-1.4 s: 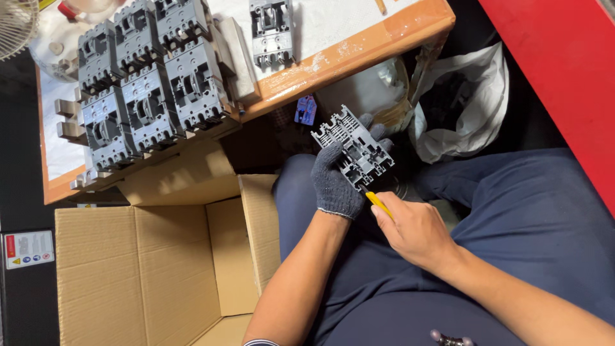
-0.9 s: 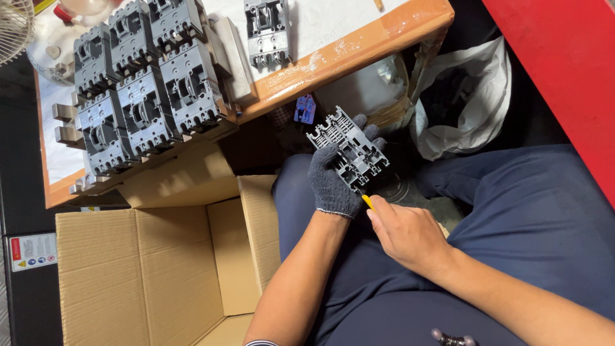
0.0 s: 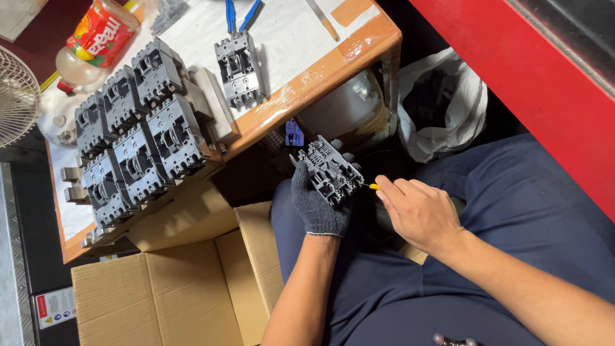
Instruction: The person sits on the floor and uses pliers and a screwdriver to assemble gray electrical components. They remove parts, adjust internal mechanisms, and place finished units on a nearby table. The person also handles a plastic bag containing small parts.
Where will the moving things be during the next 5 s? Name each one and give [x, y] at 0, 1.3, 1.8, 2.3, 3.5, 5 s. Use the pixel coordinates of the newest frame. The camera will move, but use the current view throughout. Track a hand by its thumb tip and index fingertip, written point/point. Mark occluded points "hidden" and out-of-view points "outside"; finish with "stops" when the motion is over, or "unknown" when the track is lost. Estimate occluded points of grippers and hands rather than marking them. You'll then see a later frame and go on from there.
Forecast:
gray plastic breaker housing: [328, 170] [338, 175] [341, 180] [361, 186] [344, 186] [336, 183]
yellow utility knife: [379, 188] [363, 192] [391, 179] [411, 155] [376, 216] [364, 228]
left hand: [301, 165]/[324, 144] [317, 181]/[328, 144] [287, 176]/[330, 138] [338, 186]/[373, 155] [309, 173]/[336, 141] [317, 170]/[318, 147]
right hand: [381, 197]/[381, 178] [369, 207]/[376, 202] [372, 196]/[381, 176] [402, 171]/[400, 161] [386, 225]/[379, 213] [369, 234]/[368, 226]

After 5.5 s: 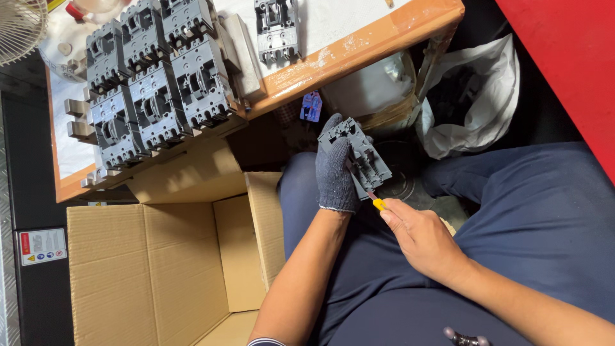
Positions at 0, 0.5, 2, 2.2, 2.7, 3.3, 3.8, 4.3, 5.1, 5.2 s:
gray plastic breaker housing: [356, 158] [356, 155] [360, 158] [356, 158] [353, 162] [293, 120] [79, 66] [92, 87] [82, 78] [82, 78]
gray plastic breaker housing: [277, 25] [277, 25] [277, 25] [277, 25] [277, 25] [277, 25] [277, 25] [277, 25] [359, 16] [390, 69]
yellow utility knife: [381, 207] [382, 206] [395, 220] [416, 209] [420, 204] [429, 181] [443, 175] [427, 138] [416, 1] [465, 51]
left hand: [344, 141]/[339, 116] [345, 140]/[339, 117] [337, 146]/[352, 112] [328, 146]/[346, 110] [319, 153]/[341, 107] [324, 144]/[275, 74] [70, 30]/[60, 33] [83, 49]/[82, 57] [320, 147]/[319, 129] [395, 182]/[390, 151]
right hand: [385, 214]/[387, 215] [385, 213]/[387, 214] [391, 231]/[388, 226] [405, 214]/[404, 207] [411, 209]/[410, 202] [422, 187]/[423, 174] [435, 182]/[437, 172] [418, 147]/[417, 141] [390, 19]/outside [425, 77]/[447, 44]

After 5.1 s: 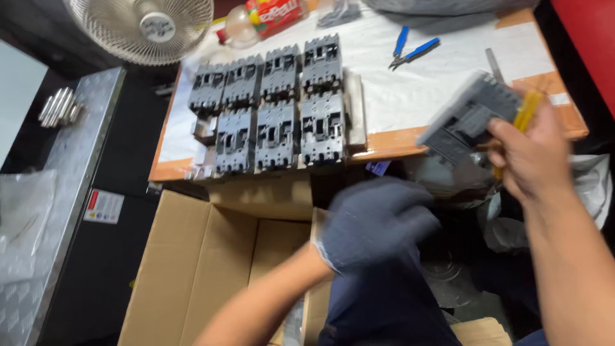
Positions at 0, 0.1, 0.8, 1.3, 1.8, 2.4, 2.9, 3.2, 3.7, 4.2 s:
gray plastic breaker housing: [471, 118] [495, 173] [447, 255] [452, 257] [439, 244] [444, 243] [436, 240] [437, 239] [436, 241] [446, 249]
yellow utility knife: [523, 117] [568, 175] [486, 304] [461, 302] outside [459, 304] [447, 293] [480, 283] [478, 276] [498, 299]
left hand: [411, 220]/[409, 201] [473, 274]/[465, 240] [413, 220]/[442, 213] [420, 226]/[450, 214] [413, 217]/[427, 209] [420, 231]/[438, 205] [417, 228]/[430, 204] [402, 221]/[437, 210] [402, 221]/[434, 215] [408, 235]/[446, 211]
right hand: [494, 126]/[512, 89] [519, 184]/[550, 164] [489, 308]/[481, 300] [462, 309]/[461, 303] outside/[418, 344] [456, 313]/[457, 297] [447, 309]/[450, 290] [480, 292]/[486, 275] [480, 288]/[482, 269] [506, 322]/[488, 290]

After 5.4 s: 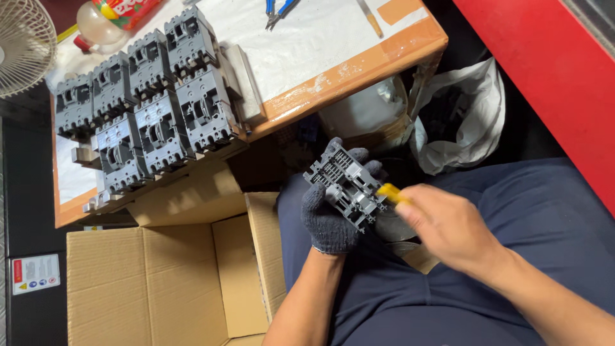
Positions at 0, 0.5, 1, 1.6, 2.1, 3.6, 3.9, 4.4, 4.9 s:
gray plastic breaker housing: [348, 186] [396, 218] [357, 189] [366, 190] [355, 188] [350, 188] [348, 184] [360, 187] [375, 194]
yellow utility knife: [393, 194] [437, 163] [390, 212] [384, 207] [381, 231] [373, 237] [371, 235] [415, 213] [402, 208]
left hand: [317, 187]/[338, 143] [374, 199]/[418, 186] [314, 178]/[353, 144] [336, 182]/[363, 147] [316, 166]/[348, 145] [327, 171]/[337, 147] [323, 169]/[334, 145] [321, 167]/[347, 150] [338, 164]/[359, 165]
right hand: [400, 207]/[399, 194] [420, 200]/[414, 167] [396, 234]/[393, 215] [389, 226]/[399, 223] [392, 238]/[391, 232] [382, 243]/[397, 249] [378, 240]/[386, 250] [398, 220]/[406, 203] [394, 220]/[394, 196]

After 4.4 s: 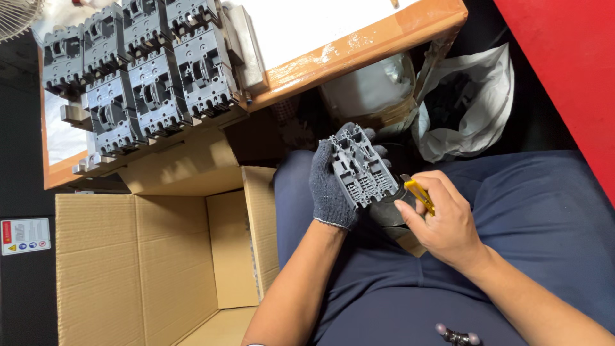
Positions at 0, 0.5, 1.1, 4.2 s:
gray plastic breaker housing: [362, 166] [379, 174] [137, 118] [99, 121]
gray plastic breaker housing: [115, 113] [115, 113] [115, 113] [126, 82]
yellow utility knife: [420, 195] [410, 186] [433, 133] outside
left hand: [323, 143]/[352, 126] [341, 142]/[362, 144] [166, 123]/[63, 90] [118, 50]/[85, 38]
right hand: [399, 202]/[408, 185] [395, 202]/[398, 177] [414, 150]/[410, 138] [524, 131]/[516, 128]

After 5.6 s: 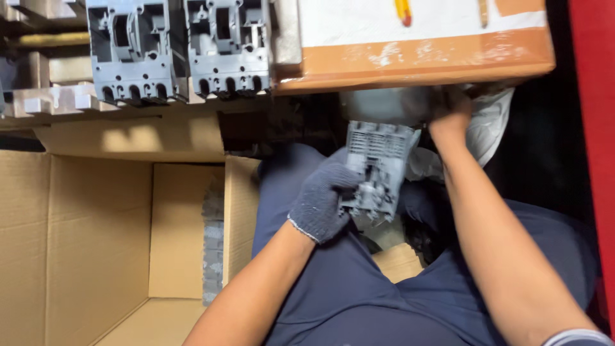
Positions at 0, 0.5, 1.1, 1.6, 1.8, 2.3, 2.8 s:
gray plastic breaker housing: [377, 170] [384, 209] [394, 222] [419, 288] [416, 271] [396, 220] [402, 223]
clear plastic bag: hidden [419, 195] [427, 206] [446, 197] [450, 196] [419, 186] [423, 196]
left hand: [354, 178]/[379, 150] [372, 209]/[395, 187] [384, 231]/[405, 209] [417, 280]/[431, 260] [414, 261]/[426, 225] [391, 221]/[397, 206] [391, 227]/[398, 214]
right hand: [437, 89]/[435, 82] [437, 193]/[424, 198] [453, 194]/[431, 195] [482, 189]/[458, 199] [480, 192]/[456, 200] [424, 234]/[451, 209] [411, 215]/[419, 222]

